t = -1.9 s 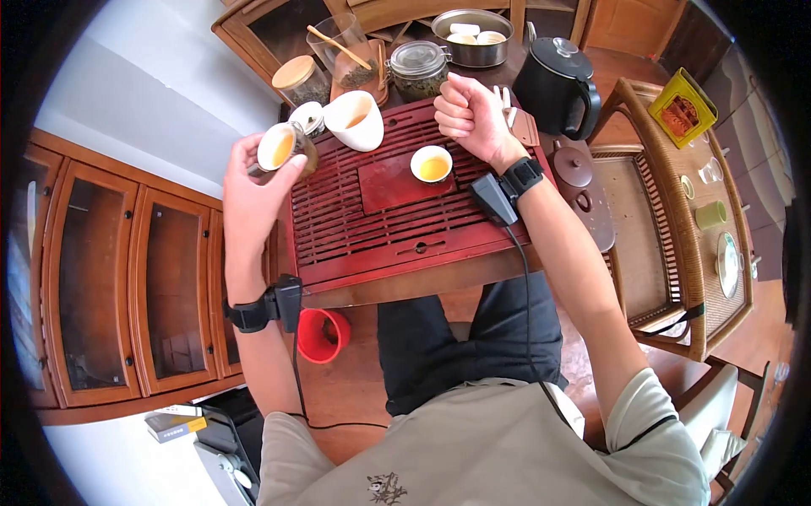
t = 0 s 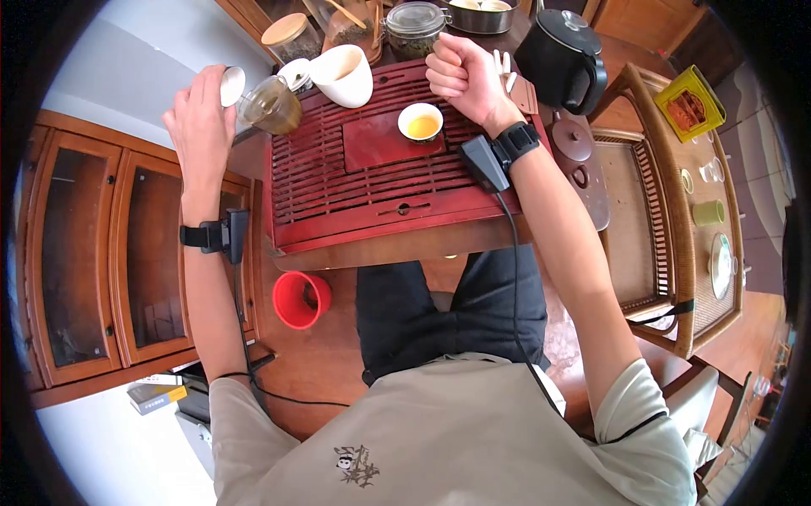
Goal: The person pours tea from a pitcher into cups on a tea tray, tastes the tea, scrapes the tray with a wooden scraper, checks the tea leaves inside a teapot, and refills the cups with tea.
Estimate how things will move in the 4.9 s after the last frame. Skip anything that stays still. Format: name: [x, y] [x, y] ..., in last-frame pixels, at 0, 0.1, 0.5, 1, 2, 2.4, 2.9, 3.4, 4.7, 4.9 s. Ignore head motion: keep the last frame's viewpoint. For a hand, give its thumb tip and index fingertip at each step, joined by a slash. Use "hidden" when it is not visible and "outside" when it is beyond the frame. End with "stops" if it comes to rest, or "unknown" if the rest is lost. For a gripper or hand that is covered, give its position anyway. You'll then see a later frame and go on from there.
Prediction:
small teacup, white inside and dark outside: [231, 86] [227, 83] [323, 119] [362, 139] hidden hidden [362, 141] stops
small teacup, white inside and dark outside: [421, 123] [421, 123] [421, 123] [421, 123] [423, 122] [382, 93] [228, 99] [237, 94] [425, 127] [425, 124]
left hand: [227, 104]/[224, 65] [232, 98]/[215, 64] [340, 138]/[311, 104] [375, 159]/[347, 125] [435, 139]/[404, 115] [400, 117]/[363, 77] [246, 109]/[217, 89] [236, 111]/[225, 78] [435, 148]/[403, 122] [437, 142]/[402, 120]

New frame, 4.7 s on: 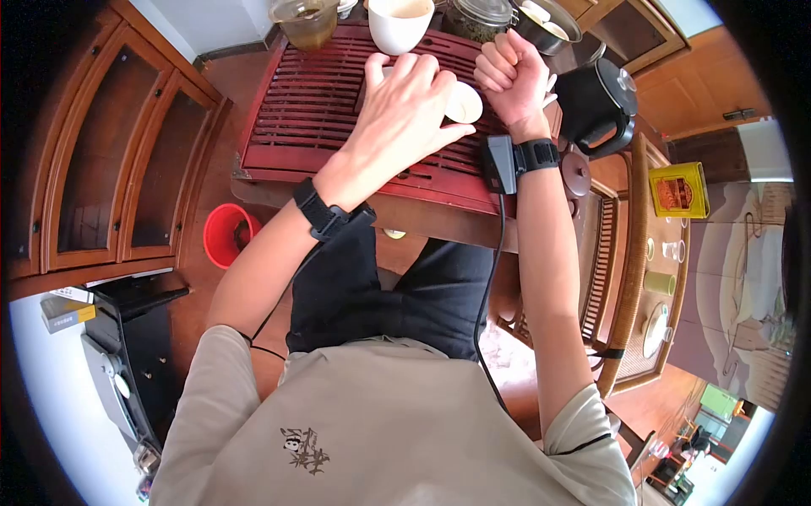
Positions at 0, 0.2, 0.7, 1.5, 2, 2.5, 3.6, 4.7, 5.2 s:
white ceramic tea pitcher: [399, 22] [399, 22] [399, 22] [399, 22] [399, 22] [399, 22] [396, 20] [416, 6] [526, 16]
left hand: [463, 127]/[446, 88] [466, 122]/[443, 87] [452, 125]/[437, 81] [301, 62]/[287, 40] [307, 90]/[311, 92] stops

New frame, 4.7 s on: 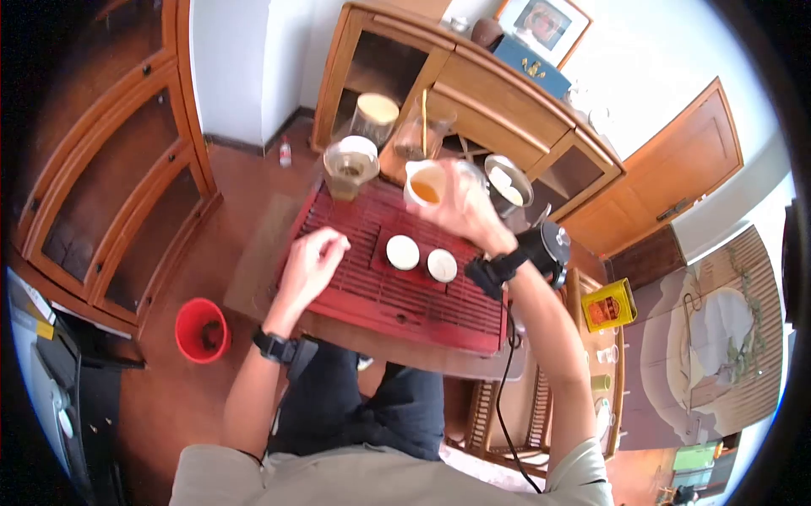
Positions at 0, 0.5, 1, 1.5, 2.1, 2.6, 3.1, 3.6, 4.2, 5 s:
white ceramic tea pitcher: [427, 187] [501, 212] [485, 270] [484, 278] [486, 273] [496, 262] [498, 261] [495, 262] [466, 233] [454, 244]
left hand: [341, 241]/[341, 246] [344, 241]/[344, 243] [340, 241]/[341, 245] [339, 239]/[340, 242] [340, 240]/[340, 244] [342, 241]/[340, 240] [341, 238]/[340, 242] [370, 229]/[377, 240] [371, 239]/[374, 247] [371, 236]/[375, 244]
right hand: [412, 207]/[440, 169] [490, 229]/[507, 181] [481, 287]/[487, 248] [480, 293]/[489, 256] [485, 291]/[492, 254] [497, 281]/[498, 243] [499, 279]/[501, 237] [498, 284]/[500, 241] [469, 256]/[462, 209] [454, 264]/[465, 232]

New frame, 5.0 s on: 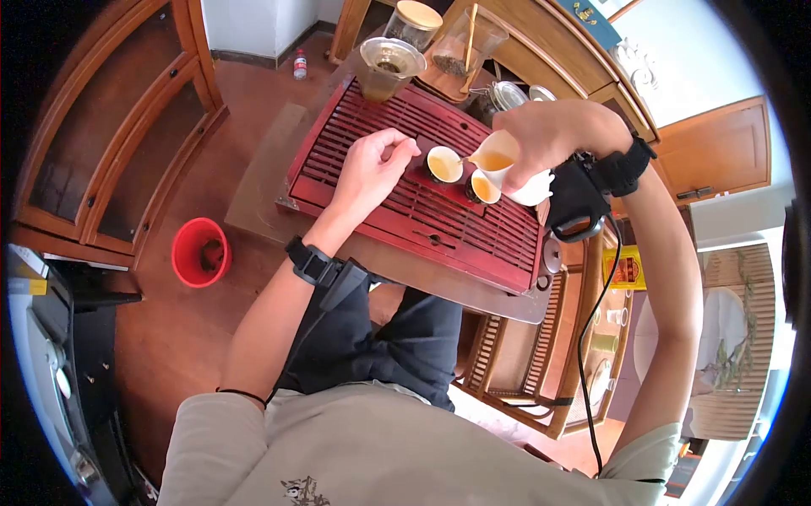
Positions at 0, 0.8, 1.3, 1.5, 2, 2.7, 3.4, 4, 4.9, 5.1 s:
white ceramic tea pitcher: [509, 164] [548, 146] [623, 184] [631, 206] [633, 212] [567, 166] [533, 154] stops
small teacup, white inside and dark outside: [524, 156] [524, 156] [524, 156] [530, 160] [509, 136] [470, 141] stops
left hand: [411, 143]/[414, 153] [415, 147]/[417, 157] [529, 149]/[513, 129] [526, 180]/[517, 141] [501, 157]/[500, 128] [469, 165]/[454, 131] [467, 116]/[450, 114] [369, 118]/[377, 139] [370, 118]/[378, 140] unknown
right hand: [513, 186]/[524, 154] [553, 168]/[545, 115] [624, 203]/[624, 156] [632, 229]/[636, 179] [631, 233]/[635, 186] [569, 192]/[570, 136] [535, 177]/[537, 136] [525, 169]/[525, 135] [532, 167]/[537, 141] [531, 165]/[535, 139]

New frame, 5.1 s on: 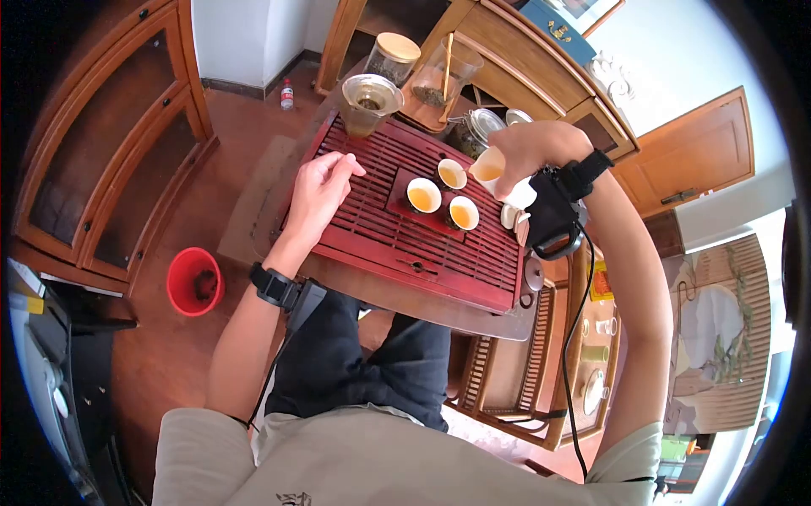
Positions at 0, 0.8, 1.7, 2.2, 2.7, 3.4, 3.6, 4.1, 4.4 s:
white ceramic tea pitcher: [502, 176] [515, 164] [504, 171] stops
small teacup, white inside and dark outside: [451, 175] [451, 175] [451, 175] [451, 175] [451, 175] [433, 91] [400, 82] hidden hidden
right hand: [505, 191]/[509, 164] [517, 178]/[517, 141] [493, 174]/[526, 157] [502, 168]/[532, 134] [447, 191]/[457, 163] [425, 108]/[437, 83] [403, 97]/[407, 69] [390, 75]/[379, 61] [388, 74]/[377, 59]

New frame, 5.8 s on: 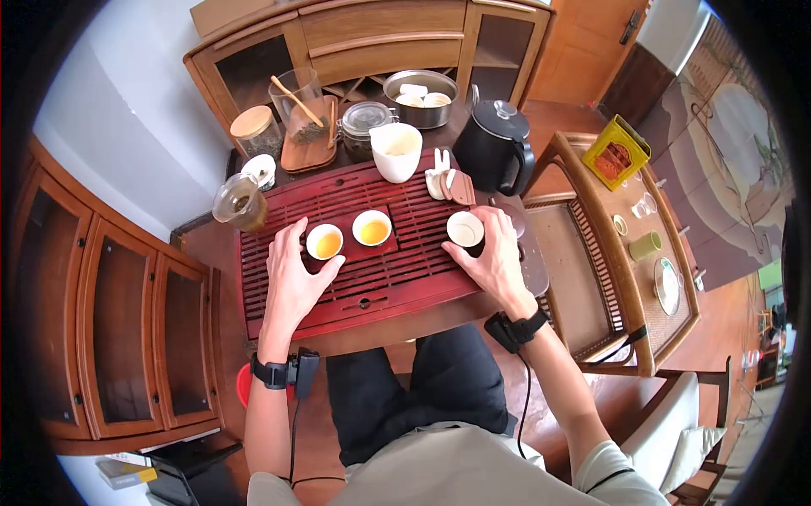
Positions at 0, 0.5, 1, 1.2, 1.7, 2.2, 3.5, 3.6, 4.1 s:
small teacup, white inside and dark outside: [324, 243] [324, 244] [224, 224] [198, 192] [218, 184] [208, 176] [348, 165] [349, 165] [334, 175]
small teacup, white inside and dark outside: [465, 231] [468, 227] [453, 233] [454, 232] [454, 233] hidden [453, 235] [453, 234] [449, 204]
left hand: [331, 260]/[303, 219] [334, 257]/[313, 230] [243, 233]/[222, 209] [211, 202]/[189, 178] [215, 204]/[215, 163] [208, 194]/[204, 155] [360, 176]/[341, 157] [362, 178]/[342, 158] [319, 203]/[301, 181]

